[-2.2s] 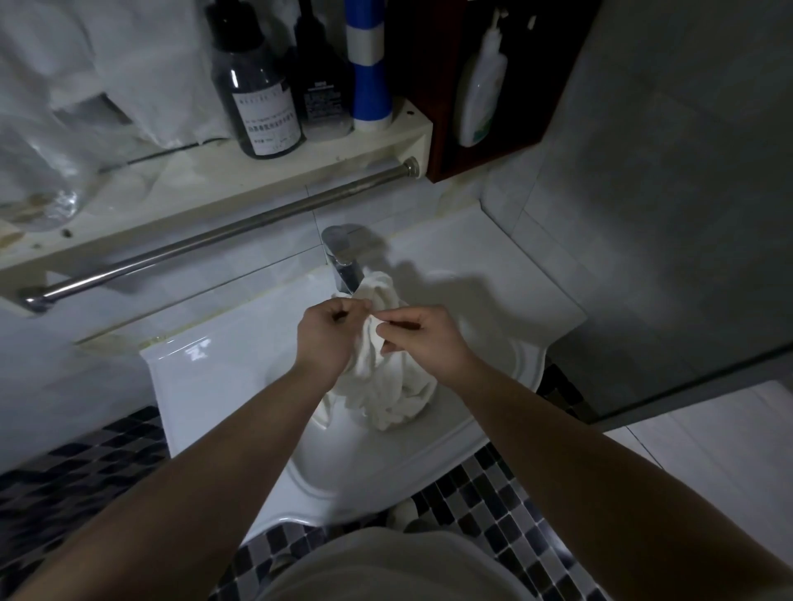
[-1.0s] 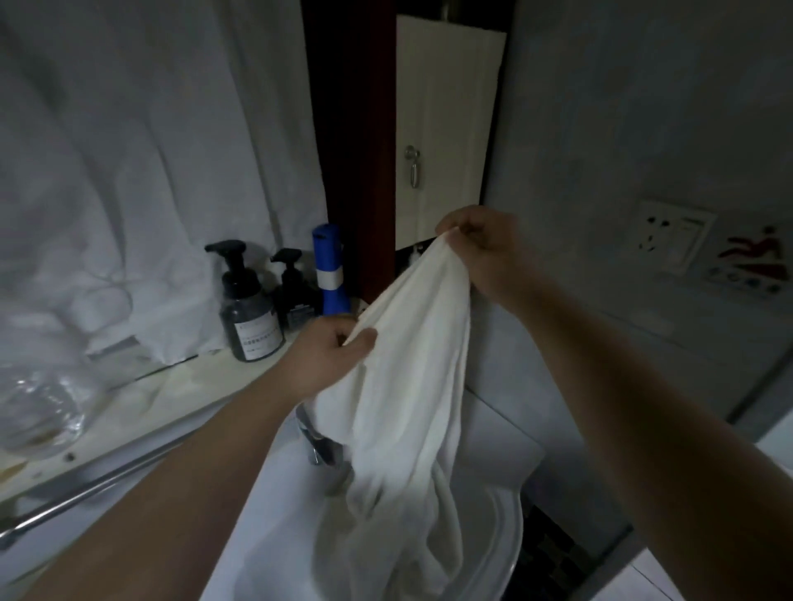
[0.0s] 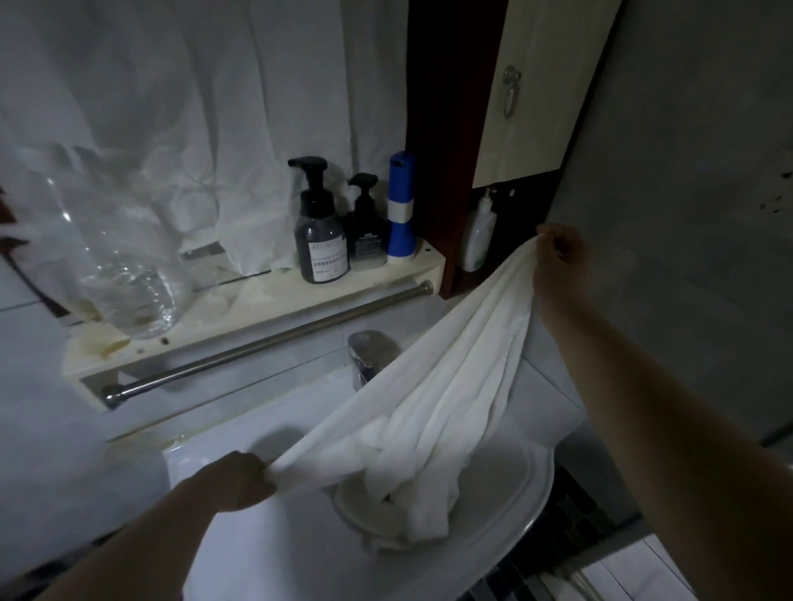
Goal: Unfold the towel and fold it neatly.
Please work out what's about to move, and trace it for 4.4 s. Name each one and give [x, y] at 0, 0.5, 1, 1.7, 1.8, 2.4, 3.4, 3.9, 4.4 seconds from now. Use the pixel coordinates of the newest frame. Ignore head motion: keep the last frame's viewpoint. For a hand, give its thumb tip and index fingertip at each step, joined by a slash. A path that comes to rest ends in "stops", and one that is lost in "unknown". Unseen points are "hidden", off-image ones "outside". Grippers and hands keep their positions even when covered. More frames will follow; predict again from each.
white towel: [431, 415] [414, 390] [412, 423] [413, 417] [411, 418] [421, 408] [399, 399] [400, 464] [424, 499]
left hand: [275, 478]/[258, 475] [212, 432]/[225, 415] [239, 480]/[232, 477] [229, 446]/[223, 458] [226, 451]/[227, 442] [235, 435]/[228, 440] [161, 417]/[166, 423] [115, 385]/[135, 384] [258, 428]/[271, 439]
right hand: [546, 239]/[538, 229] [553, 229]/[545, 217] [528, 276]/[521, 264] [552, 285]/[543, 272] [546, 281]/[540, 269] [559, 245]/[548, 232] [549, 199]/[549, 183] [576, 221]/[572, 205] [534, 291]/[521, 289]

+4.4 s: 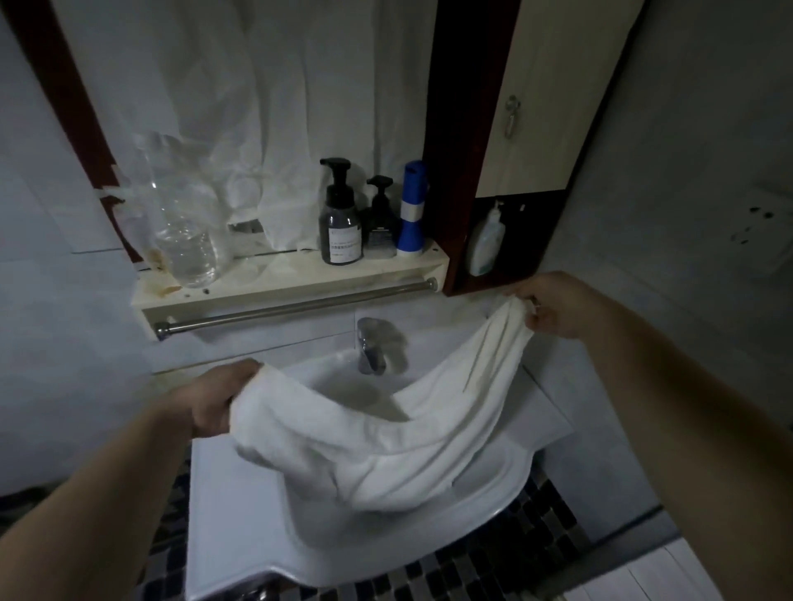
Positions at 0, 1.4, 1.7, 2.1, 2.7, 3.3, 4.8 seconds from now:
white towel: [390, 446] [410, 434] [418, 420] [445, 400] [444, 405] [435, 395] [321, 243]
left hand: [267, 365]/[276, 376] [403, 340]/[401, 324] [383, 356]/[404, 339] [422, 350]/[420, 339] [401, 352]/[380, 351] [346, 322]/[341, 322] outside
right hand: [513, 289]/[505, 287] [417, 341]/[409, 326] [450, 319]/[439, 308] [508, 277]/[495, 263] [518, 271]/[507, 255] [543, 267]/[527, 245] outside

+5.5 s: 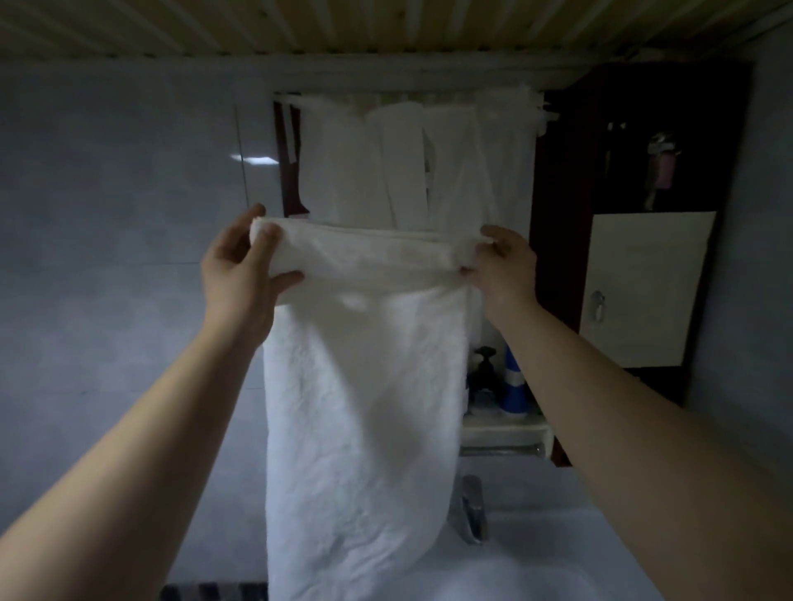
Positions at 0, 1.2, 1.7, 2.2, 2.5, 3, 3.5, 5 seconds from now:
white towel: [363, 397] [314, 362] [299, 424] [310, 556] outside outside outside outside
left hand: [272, 223]/[263, 207] [202, 222]/[216, 231] [198, 308]/[212, 322] [188, 458]/[196, 459] [201, 554]/[209, 560] [245, 576]/[250, 590] [271, 554]/[270, 570] outside
right hand: [479, 252]/[479, 230] [401, 227]/[402, 204] [416, 305]/[408, 283] [436, 434]/[426, 413] [454, 524]/[441, 506] [429, 540]/[420, 523] [412, 533]/[401, 520] outside

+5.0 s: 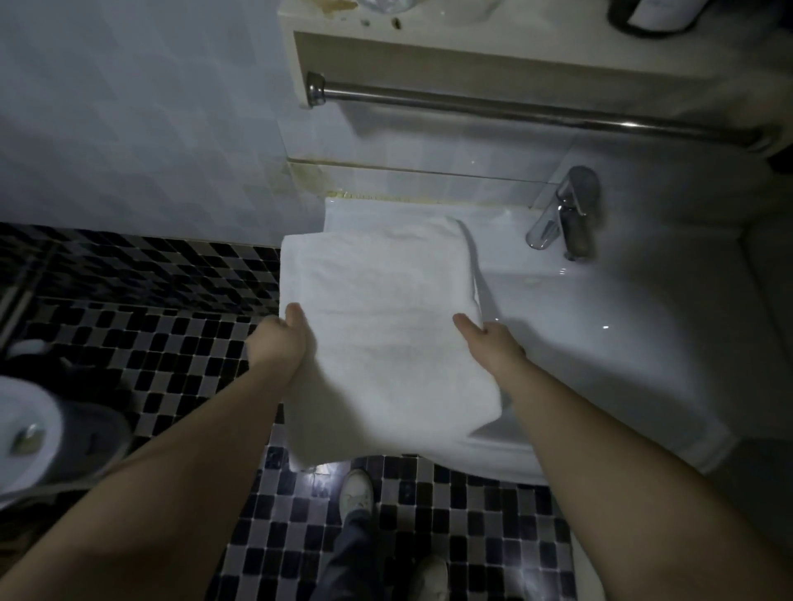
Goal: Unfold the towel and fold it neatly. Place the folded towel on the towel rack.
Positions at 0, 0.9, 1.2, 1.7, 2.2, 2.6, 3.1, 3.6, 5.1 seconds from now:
white towel: [384, 341] [383, 353] [383, 352] [375, 372] [412, 399] [509, 413] [632, 378] [725, 470] hidden
left hand: [291, 305]/[288, 334] [298, 374]/[276, 378] [309, 349]/[291, 358] [295, 355]/[288, 370] [291, 359]/[299, 356] [359, 324]/[376, 326] [527, 245]/[532, 256] [687, 310]/[697, 310] unknown
right hand: [456, 314]/[465, 338] [456, 382]/[468, 376] [447, 332]/[465, 339] [421, 361]/[422, 377] [501, 351]/[506, 323] [654, 371]/[640, 360] outside outside unknown

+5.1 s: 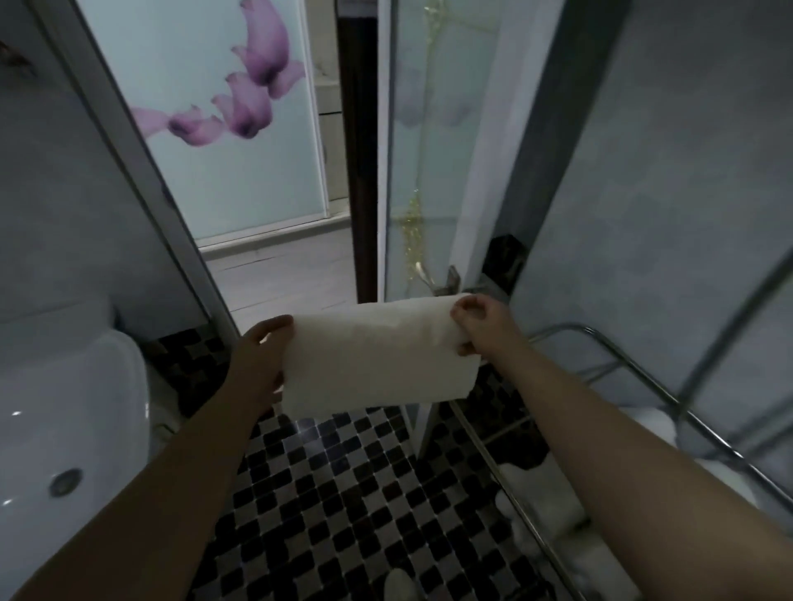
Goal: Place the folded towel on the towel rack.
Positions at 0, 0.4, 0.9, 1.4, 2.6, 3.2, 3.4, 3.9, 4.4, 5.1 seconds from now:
white towel: [378, 356] [508, 375] [594, 407] [593, 373] [573, 409] [563, 417] [562, 419] [564, 415] [546, 427] [545, 426]
left hand: [291, 321]/[294, 316] [424, 329]/[430, 325] [521, 389]/[531, 382] [535, 392]/[540, 377] [531, 424]/[511, 408] [545, 433]/[524, 410] [542, 429]/[521, 413] [552, 432]/[511, 418] [493, 402]/[482, 413] [479, 419]/[464, 424]
right hand: [451, 304]/[455, 305] [602, 322]/[592, 323] [652, 363]/[646, 359] [650, 338]/[636, 324] [637, 390]/[617, 367] [588, 418]/[563, 392] [603, 400]/[578, 385] [607, 391]/[586, 375] [561, 360]/[568, 360] [564, 367]/[574, 365]

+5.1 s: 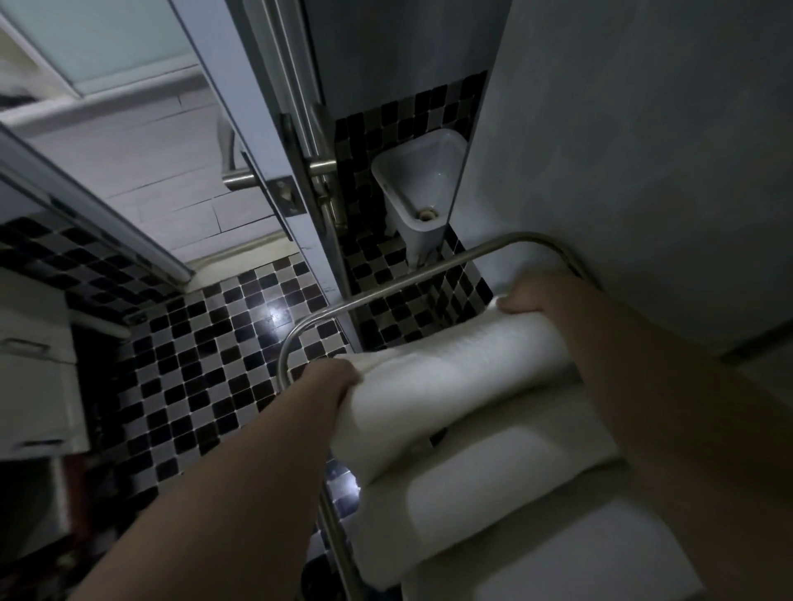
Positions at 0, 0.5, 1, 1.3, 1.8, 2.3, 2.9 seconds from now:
white towel: [446, 382] [444, 364] [451, 386] [453, 380] [464, 385] [452, 382] [452, 387]
left hand: [349, 372]/[336, 373] [332, 342]/[318, 356] [395, 329]/[394, 334] [450, 436]/[427, 356] [402, 425]/[375, 389] [397, 427]/[417, 362] [399, 422]/[368, 387]
right hand: [494, 296]/[515, 288] [501, 282]/[509, 268] [507, 285]/[514, 293] [438, 360]/[435, 350] [564, 319]/[544, 311] [458, 412]/[426, 338] [527, 349]/[495, 326]

